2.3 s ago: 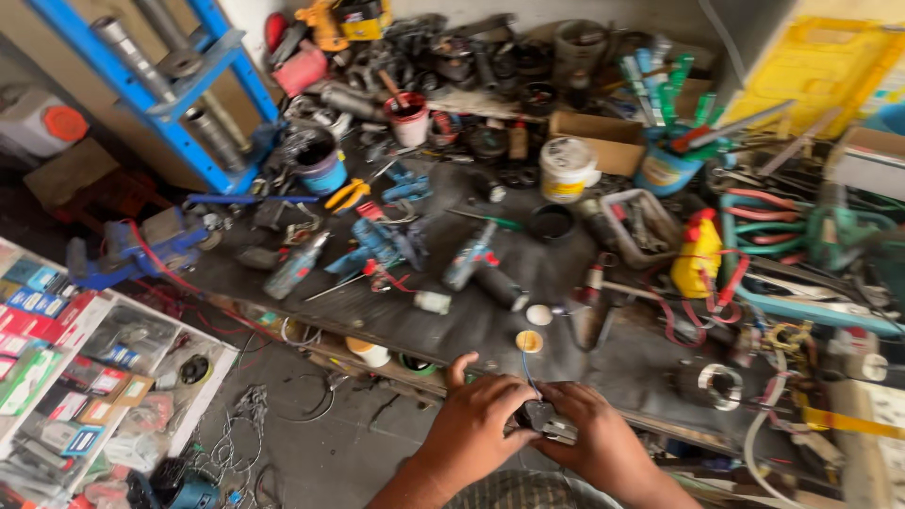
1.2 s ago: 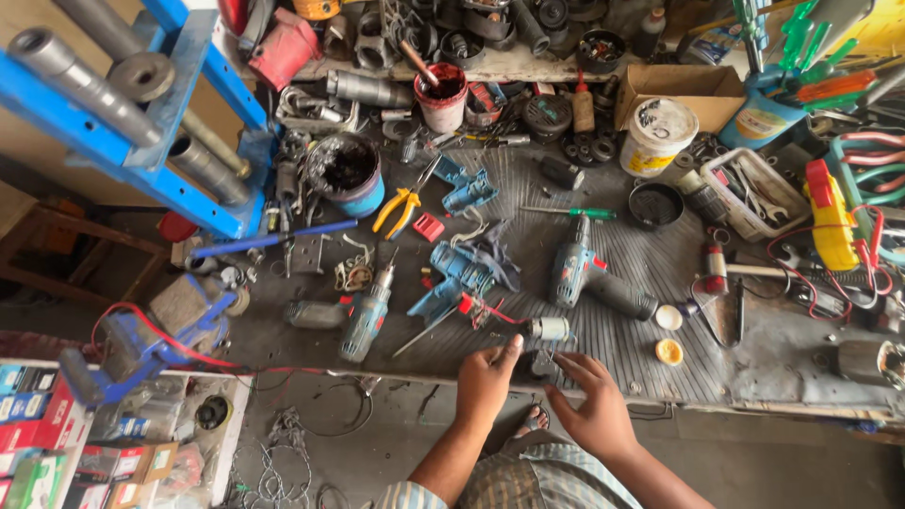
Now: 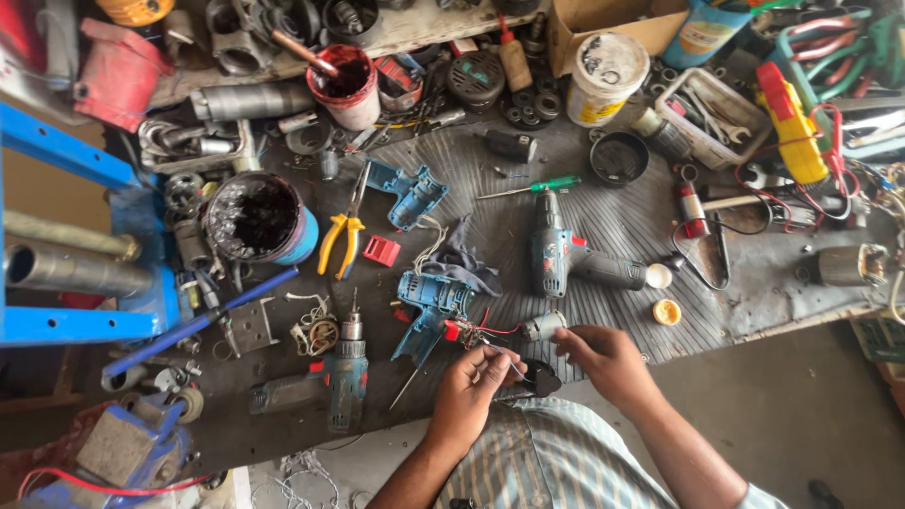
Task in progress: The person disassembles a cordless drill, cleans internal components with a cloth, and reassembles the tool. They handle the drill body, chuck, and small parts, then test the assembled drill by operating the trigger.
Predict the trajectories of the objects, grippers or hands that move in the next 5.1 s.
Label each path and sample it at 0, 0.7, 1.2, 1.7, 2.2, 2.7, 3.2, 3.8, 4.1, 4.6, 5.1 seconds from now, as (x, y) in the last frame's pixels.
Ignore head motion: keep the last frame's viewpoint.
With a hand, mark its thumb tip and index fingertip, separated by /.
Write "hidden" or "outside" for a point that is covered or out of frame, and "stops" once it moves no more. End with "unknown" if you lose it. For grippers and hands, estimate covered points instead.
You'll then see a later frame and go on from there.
blue drill housing half with red trigger: (430, 308) (430, 308) (430, 308) (430, 308) (430, 308) (430, 308) (449, 311) stops
left hand: (503, 358)/(516, 361) (520, 348)/(520, 344) (536, 346)/(538, 340) (519, 340)/(527, 334) (506, 340)/(511, 326) (511, 347)/(515, 344) (500, 348)/(505, 346) (503, 349)/(509, 347) (502, 349)/(508, 346) (508, 352)/(512, 344) (526, 347)/(521, 340)
right hand: (558, 336)/(559, 347) (537, 353)/(532, 340) (545, 361)/(542, 350) (632, 292)/(632, 277) (544, 344)/(531, 314) (538, 354)/(527, 318) (542, 352)/(530, 319) (543, 354)/(529, 316) (542, 353)/(530, 315) (539, 356)/(532, 320) (542, 347)/(532, 318)

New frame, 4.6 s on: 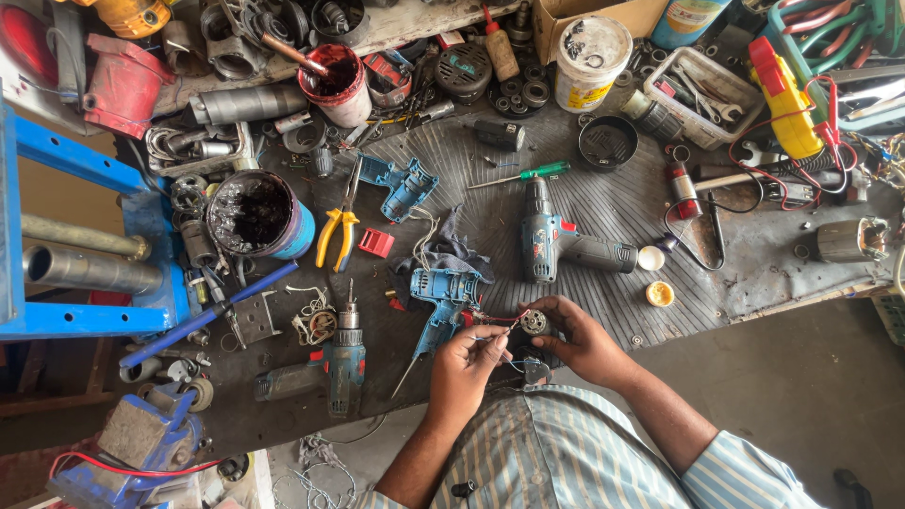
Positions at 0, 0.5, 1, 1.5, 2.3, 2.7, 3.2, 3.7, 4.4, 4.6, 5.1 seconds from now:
small silver drill motor: (533, 321) (532, 317) (534, 320) (538, 330) (544, 342) stops
left hand: (503, 339)/(508, 331) (519, 333)/(514, 327) (520, 334)/(515, 332) (528, 342)/(523, 339) (510, 327)/(508, 321) (525, 336)/(524, 328) stops
right hand: (535, 343)/(528, 308) (536, 334)/(527, 306) (535, 332)/(524, 314) (538, 338)/(531, 323) (537, 357)/(544, 324) (534, 352)/(542, 320) (531, 352)/(541, 323) stops

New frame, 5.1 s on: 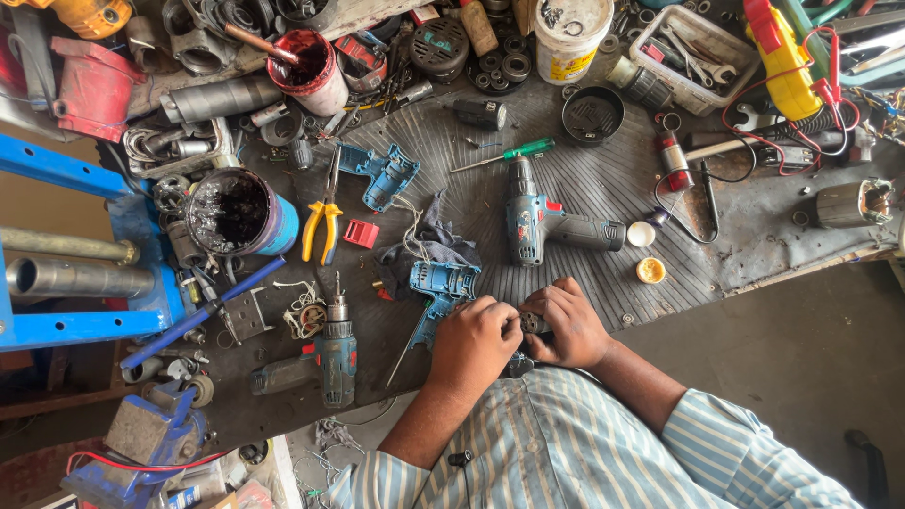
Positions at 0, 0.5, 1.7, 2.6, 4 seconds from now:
small silver drill motor: (533, 322) (535, 322) (539, 321) (531, 284) (533, 297)
left hand: (515, 321)/(508, 320) (516, 318)/(509, 314) (522, 327)/(517, 321) (492, 318)/(489, 312) (501, 333)/(496, 320)
right hand: (522, 340)/(527, 306) (523, 336)/(528, 307) (529, 332)/(531, 309) (536, 317)/(537, 297) (513, 360)/(499, 325)

